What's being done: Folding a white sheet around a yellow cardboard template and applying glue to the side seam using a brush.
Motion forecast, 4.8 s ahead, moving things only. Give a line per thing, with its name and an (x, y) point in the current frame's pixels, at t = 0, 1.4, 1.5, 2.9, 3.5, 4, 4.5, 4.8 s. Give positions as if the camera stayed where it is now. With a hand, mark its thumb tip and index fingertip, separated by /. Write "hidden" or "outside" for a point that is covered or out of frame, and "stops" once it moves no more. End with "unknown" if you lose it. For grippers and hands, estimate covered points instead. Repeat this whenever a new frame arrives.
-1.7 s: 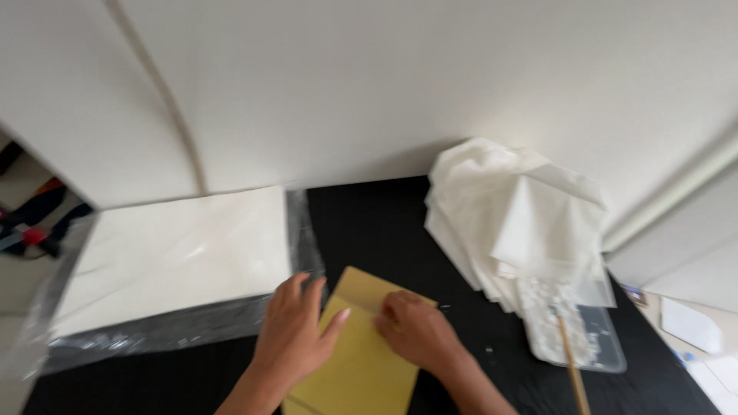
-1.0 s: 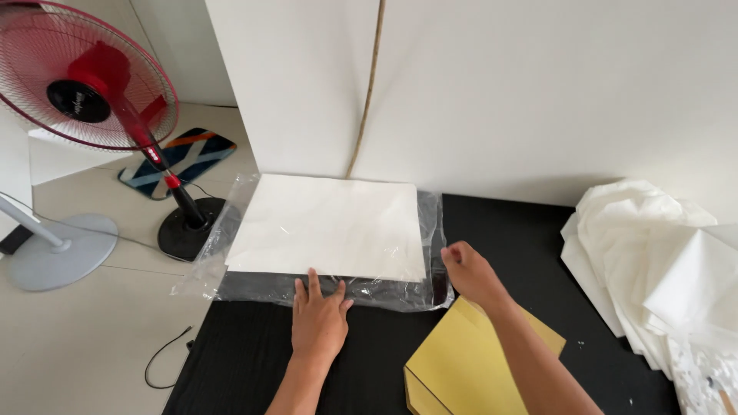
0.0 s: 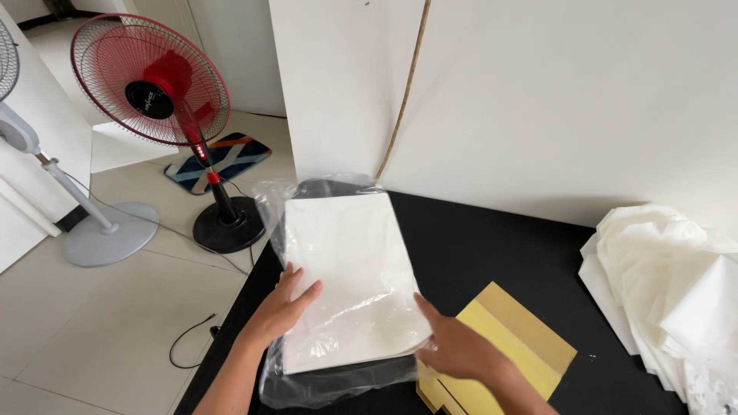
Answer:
stack of white paper in a clear plastic bag: (346, 282) (342, 256) (340, 259) (329, 251) stops
white paper sheet: hidden hidden hidden hidden (305, 305) outside outside outside
left hand: (320, 281)/(303, 268) (275, 306)/(271, 284) (267, 308)/(266, 289) (256, 307)/(243, 284) (268, 377)/(258, 355) outside/(310, 394) outside outside
right hand: (419, 345)/(416, 293) (361, 332)/(393, 294) (352, 336)/(387, 291) (340, 326)/(330, 309) (321, 359)/(314, 344) outside outside outside

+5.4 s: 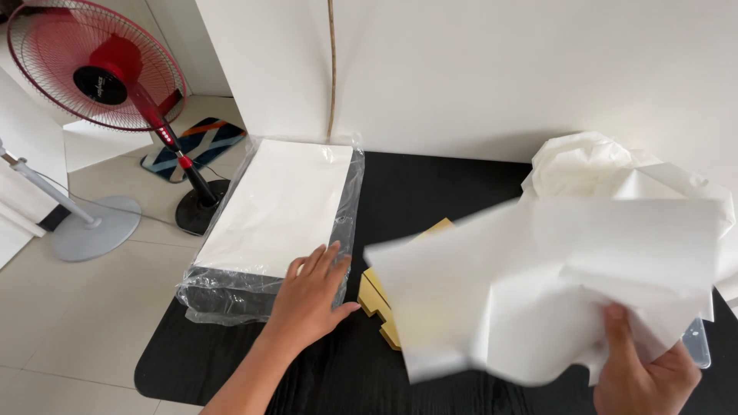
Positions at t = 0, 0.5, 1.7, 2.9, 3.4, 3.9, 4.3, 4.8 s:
white paper sheet: (542, 288) (443, 285) (436, 300) stops
left hand: (357, 306)/(347, 261) (337, 314)/(332, 285) (247, 251)/(220, 240) (203, 236)/(203, 250) (157, 245)/(210, 227) (243, 248)/(248, 245) (261, 238)/(267, 243) (275, 246)/(277, 250)
right hand: (609, 303)/(626, 302) (519, 345)/(479, 320) (313, 266)/(333, 255) (297, 229)/(306, 233) (302, 220)/(307, 227) (305, 216)/(301, 224) (321, 188)/(336, 198) (339, 173)/(311, 189)

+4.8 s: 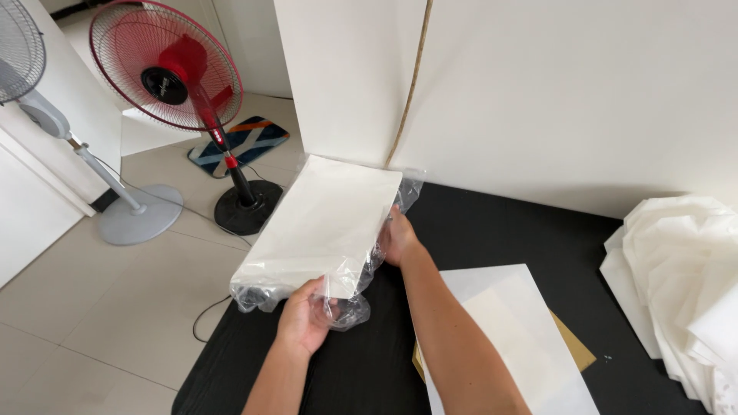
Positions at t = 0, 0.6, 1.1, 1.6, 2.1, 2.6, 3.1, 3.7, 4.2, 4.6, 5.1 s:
stack of white paper in a clear plastic bag: (325, 231) (328, 246) (323, 242) (325, 240) (326, 239) (323, 235) (323, 237) (326, 225) (322, 229) (321, 229) (320, 236)
left hand: (324, 276)/(324, 279) (331, 357)/(242, 345) (386, 332)/(384, 303) (421, 356)/(404, 309) (334, 354)/(336, 349) (283, 368)/(293, 366) (309, 283)/(319, 300) (323, 266)/(324, 274) (328, 263)/(341, 275) (333, 267)/(339, 272) (338, 275)/(337, 281)
right hand: (395, 201)/(362, 213) (420, 259)/(429, 259) (367, 256)/(381, 257) (332, 255)/(385, 248) (318, 272)/(375, 235) (331, 265)/(381, 234) (340, 256)/(379, 246) (352, 237)/(366, 249) (356, 238)/(359, 234) (372, 209)/(387, 215) (381, 175)/(411, 186)

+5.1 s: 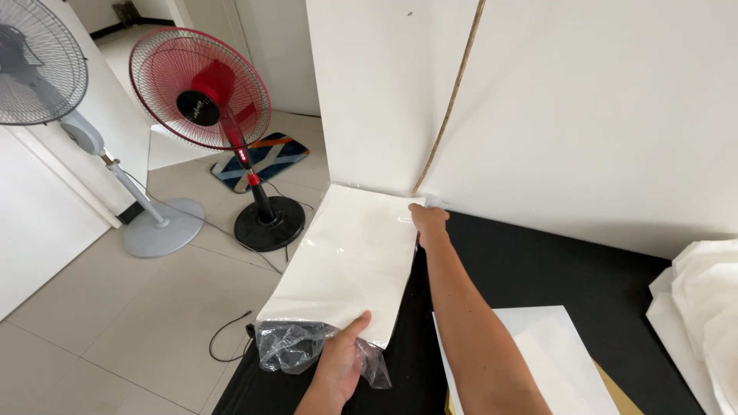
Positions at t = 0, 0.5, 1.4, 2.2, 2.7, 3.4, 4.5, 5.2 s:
yellow cardboard template: (559, 380) (559, 380) (559, 380) (559, 380) (559, 380) (559, 380) (542, 400) (551, 353)
white paper sheet: (553, 378) (553, 378) (553, 378) (553, 378) (553, 378) outside outside outside
left hand: (370, 313)/(366, 316) (369, 313)/(375, 332) (387, 374)/(337, 361) (366, 405)/(349, 377) (362, 356)/(349, 330) (403, 329)/(380, 291) outside outside
right hand: (410, 204)/(440, 215) (406, 207)/(408, 208) (376, 278)/(394, 298) (379, 319)/(393, 306) (380, 326)/(390, 306) outside outside/(645, 401) (617, 338)/(638, 341)

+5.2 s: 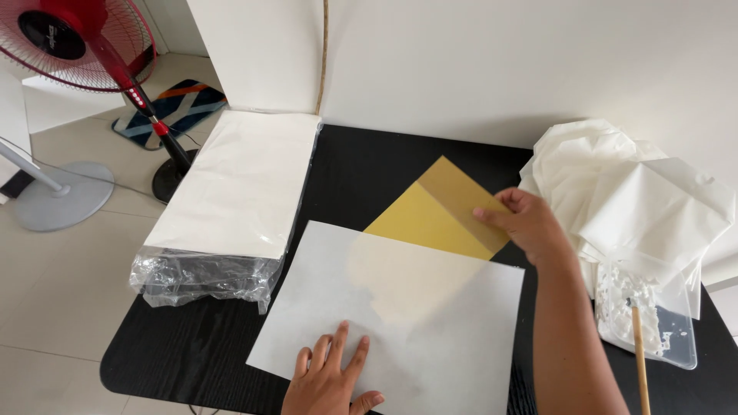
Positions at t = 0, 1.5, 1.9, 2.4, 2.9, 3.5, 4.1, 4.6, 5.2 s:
yellow cardboard template: (429, 236) (430, 285) (428, 283) (418, 266) (420, 261) (419, 250) (415, 229) stops
white paper sheet: (390, 326) (367, 280) (366, 285) (365, 264) (405, 294) stops
left hand: (385, 396)/(365, 340) (370, 287)/(368, 236) (384, 307)/(378, 236) (385, 288)/(369, 224) (382, 303)/(373, 229) (382, 316)/(388, 234) (392, 282)/(382, 229) (394, 282)/(381, 231) (394, 286)/(374, 218)
right hand: (475, 212)/(492, 213) (477, 226)/(479, 220) (459, 232)/(481, 208) (429, 260)/(455, 231) (455, 264)/(462, 238) (445, 263)/(467, 233) (434, 278)/(462, 234) (437, 277)/(464, 233) (467, 235)/(477, 224)

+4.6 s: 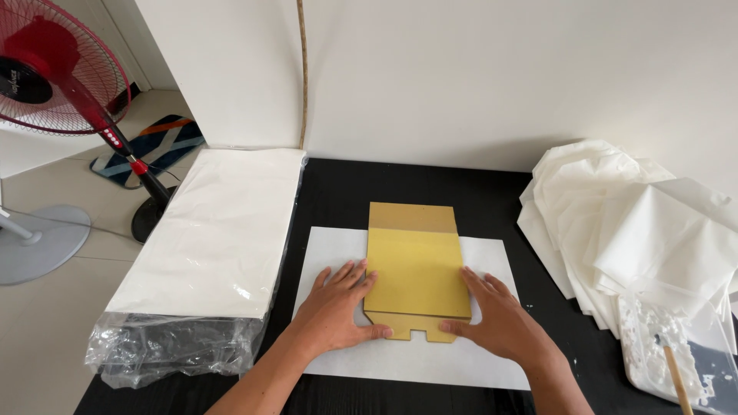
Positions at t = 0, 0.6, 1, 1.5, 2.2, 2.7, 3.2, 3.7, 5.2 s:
white paper sheet: (415, 355) (415, 355) (415, 355) (415, 355) (415, 355) (412, 364) (423, 362) (413, 321) (419, 315)
left hand: (394, 334)/(374, 273) (393, 339)/(366, 260) (392, 337)/(369, 266) (391, 340)/(375, 273) (352, 284)/(307, 252) (375, 292)/(337, 249) (369, 270)/(370, 256) (405, 283)/(392, 252) (432, 350)/(419, 263)
right hand: (441, 325)/(466, 270) (472, 275)/(480, 259) (459, 273)/(458, 247) (438, 279)/(470, 236) (447, 298)/(456, 264) (448, 298)/(457, 264) (440, 290)/(453, 265) (434, 279)/(446, 255) (460, 279)/(487, 259)

